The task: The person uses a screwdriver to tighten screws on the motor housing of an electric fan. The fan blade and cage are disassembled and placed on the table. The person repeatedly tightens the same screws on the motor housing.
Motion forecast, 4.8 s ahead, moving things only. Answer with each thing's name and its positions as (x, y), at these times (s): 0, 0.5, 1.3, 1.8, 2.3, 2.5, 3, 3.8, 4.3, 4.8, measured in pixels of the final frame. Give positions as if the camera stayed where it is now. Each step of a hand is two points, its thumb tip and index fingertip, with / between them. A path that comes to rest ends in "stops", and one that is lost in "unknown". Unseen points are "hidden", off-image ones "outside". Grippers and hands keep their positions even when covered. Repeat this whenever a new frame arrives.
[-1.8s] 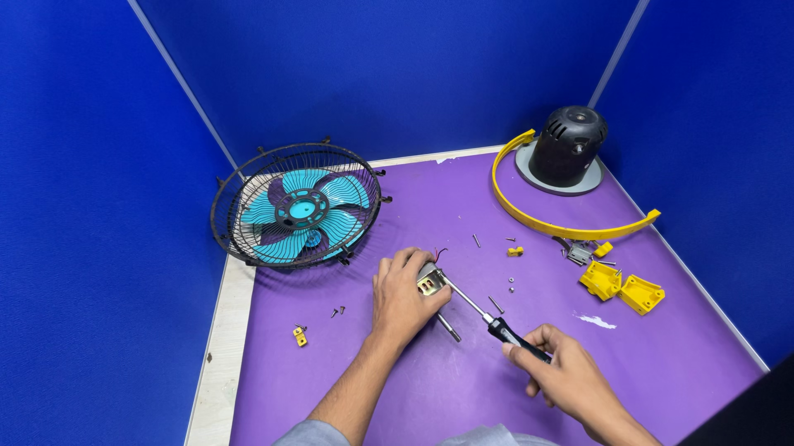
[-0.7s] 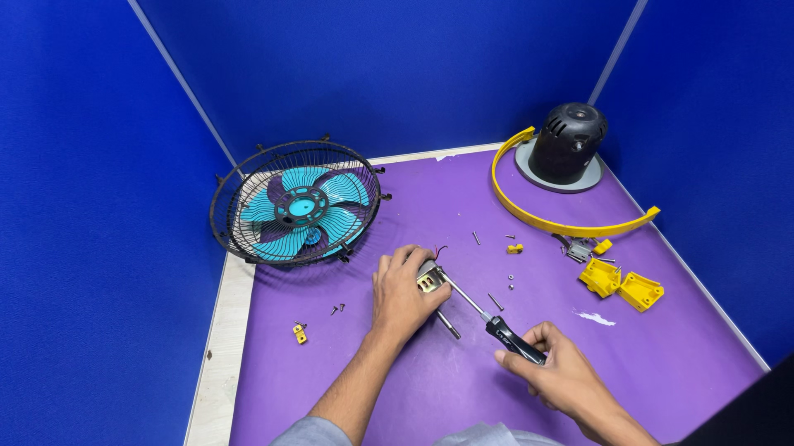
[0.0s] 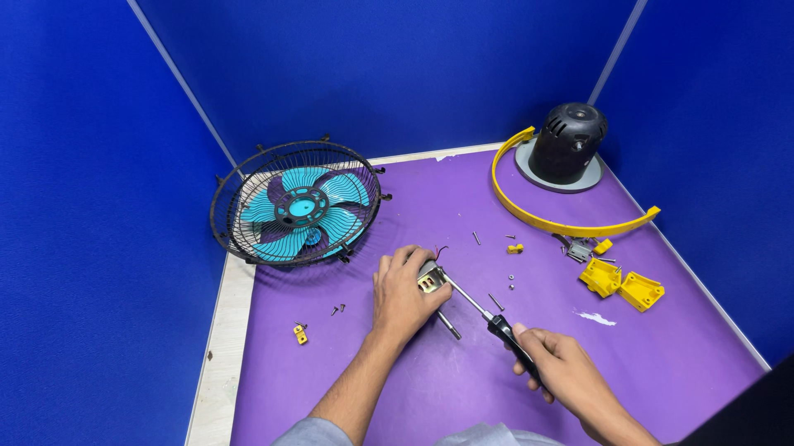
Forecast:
right hand: (510, 334)/(515, 353) (498, 347)/(518, 354) (508, 337)/(516, 348) (504, 341)/(514, 349) (505, 343)/(517, 348) (507, 343)/(521, 347) (510, 337)/(517, 358) (507, 342)/(512, 356) (511, 336)/(512, 361) (510, 337)/(518, 357)

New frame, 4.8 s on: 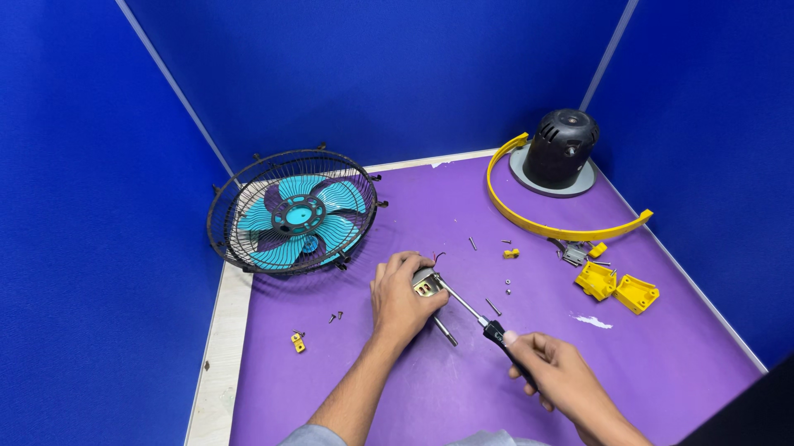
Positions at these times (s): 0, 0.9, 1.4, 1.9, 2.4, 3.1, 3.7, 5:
black-handled screwdriver: (490, 328) (488, 330) (490, 328) (491, 324) (489, 328) (491, 327) (486, 328) (482, 292)
metal fan motor with shaft: (421, 289) (420, 289) (421, 288) (419, 287) (420, 289) (420, 288) (420, 290) (421, 255)
left hand: (442, 295)/(430, 266) (443, 295)/(432, 266) (443, 294)/(431, 265) (443, 294)/(431, 265) (443, 294)/(431, 265) (443, 296)/(431, 267) (442, 297)/(429, 269) (440, 262)/(428, 231)
right hand: (507, 343)/(516, 363) (495, 355)/(512, 364) (498, 352)/(514, 358) (502, 353)/(516, 357) (498, 354)/(517, 358) (504, 358)/(520, 357) (493, 357)/(506, 355) (494, 303)/(492, 315)

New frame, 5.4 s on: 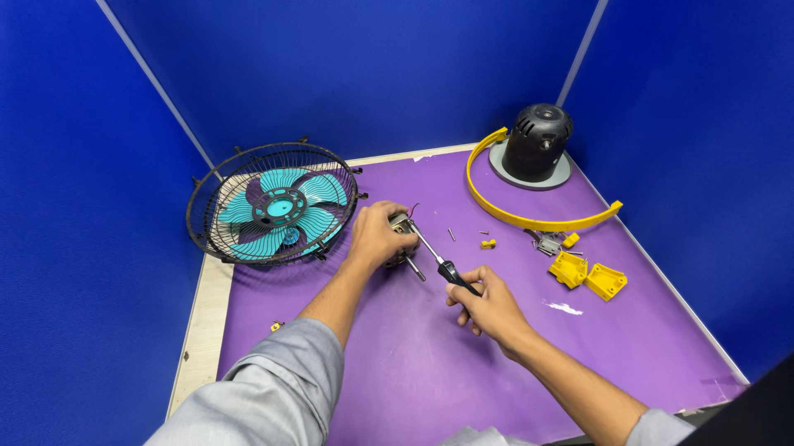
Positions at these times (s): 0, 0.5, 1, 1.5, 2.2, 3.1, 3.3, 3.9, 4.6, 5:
black-handled screwdriver: (445, 268) (442, 257) (444, 256) (445, 256) (448, 254) stops
right hand: (449, 290)/(460, 286) (448, 273)/(459, 280) (443, 276)/(459, 283) (445, 273)/(455, 276) (454, 269)/(461, 277) (447, 265)/(460, 275) (456, 261)/(455, 277) (455, 263)/(462, 275) (455, 265)/(473, 267) (460, 252)/(461, 266)

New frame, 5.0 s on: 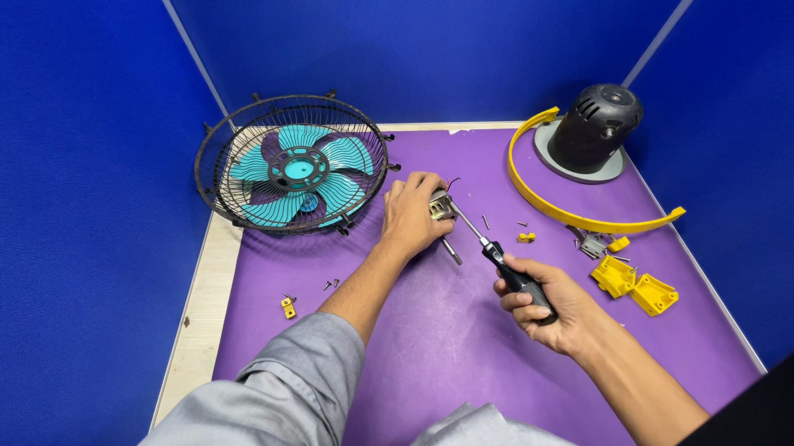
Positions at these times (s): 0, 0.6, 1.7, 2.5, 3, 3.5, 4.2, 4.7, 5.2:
black-handled screwdriver: (491, 250) (488, 255) (491, 252) (491, 254) (491, 254) (510, 295) (551, 292) stops
metal fan motor with shaft: (434, 212) (432, 208) (434, 212) (434, 214) (435, 212) (428, 212) (429, 240) (442, 236) (442, 236)
small metal nut: hidden hidden hidden hidden hidden (520, 280) (520, 280) (515, 268) (509, 254)
left hand: (448, 228)/(444, 188) (452, 224)/(423, 172) (452, 224)/(443, 187) (452, 224)/(443, 189) (452, 226)/(443, 184) (439, 239)/(407, 203) (451, 252)/(411, 218) (463, 256)/(426, 211) (465, 259)/(427, 208)
right hand: (508, 257)/(506, 273) (494, 273)/(502, 273) (507, 261)/(499, 274) (502, 263)/(497, 281) (510, 259)/(495, 273) (522, 320)/(533, 305) (552, 319)/(572, 303) (517, 289)/(527, 280) (521, 288)/(525, 282)

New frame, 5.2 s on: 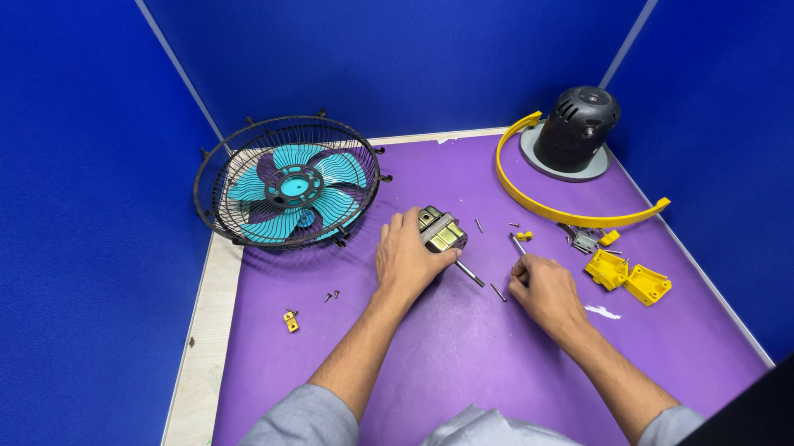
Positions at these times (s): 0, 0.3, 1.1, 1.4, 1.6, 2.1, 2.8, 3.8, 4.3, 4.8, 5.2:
long metal screw: (498, 292) (498, 292) (498, 292) (498, 289) (491, 258) (459, 218) (461, 219) hidden hidden hidden hidden
left hand: (459, 257)/(419, 211) (474, 229)/(466, 211) (434, 196)/(433, 195) (437, 198)/(434, 198) (439, 201)/(434, 200) (444, 205)/(433, 205) (447, 207)/(435, 204) (465, 226)/(441, 211) (459, 222)/(438, 223) (471, 255)/(440, 209) (465, 246)/(443, 207)
right hand: (515, 282)/(518, 276) (503, 240)/(497, 236) (495, 282)/(505, 277) (501, 292)/(511, 291) (495, 262)/(503, 265) (463, 220)/(464, 226) (467, 224)/(464, 221) (466, 225)/(467, 224) (461, 223)/(462, 227) (464, 223)/(463, 226) (468, 228)/(461, 225)

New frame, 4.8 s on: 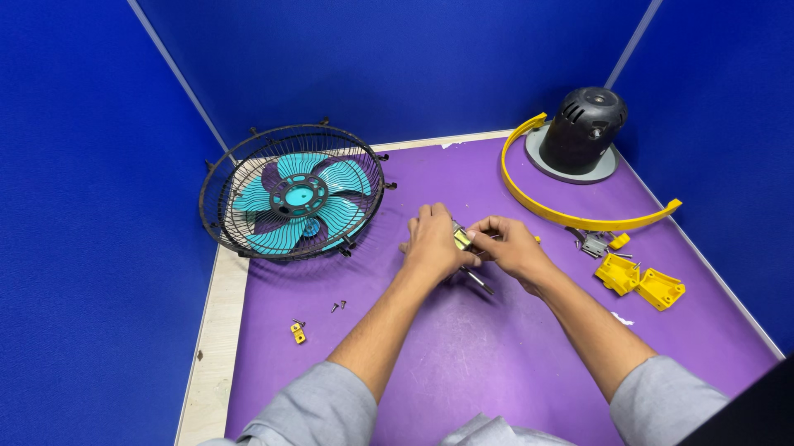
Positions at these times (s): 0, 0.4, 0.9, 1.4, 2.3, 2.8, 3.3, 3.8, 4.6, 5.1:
black-handled screwdriver: hidden hidden (555, 296) (520, 305) (516, 298) stops
left hand: (477, 267)/(445, 220) (471, 258)/(447, 218) (458, 256)/(443, 221) stops
right hand: (470, 234)/(468, 237) (473, 239)/(466, 235) (553, 321)/(573, 306) (529, 324)/(521, 315) (523, 325)/(536, 320) (522, 314)/(536, 319) (528, 307)/(536, 325) (528, 308)/(528, 322) (529, 303)/(534, 327) (522, 309)/(528, 331)

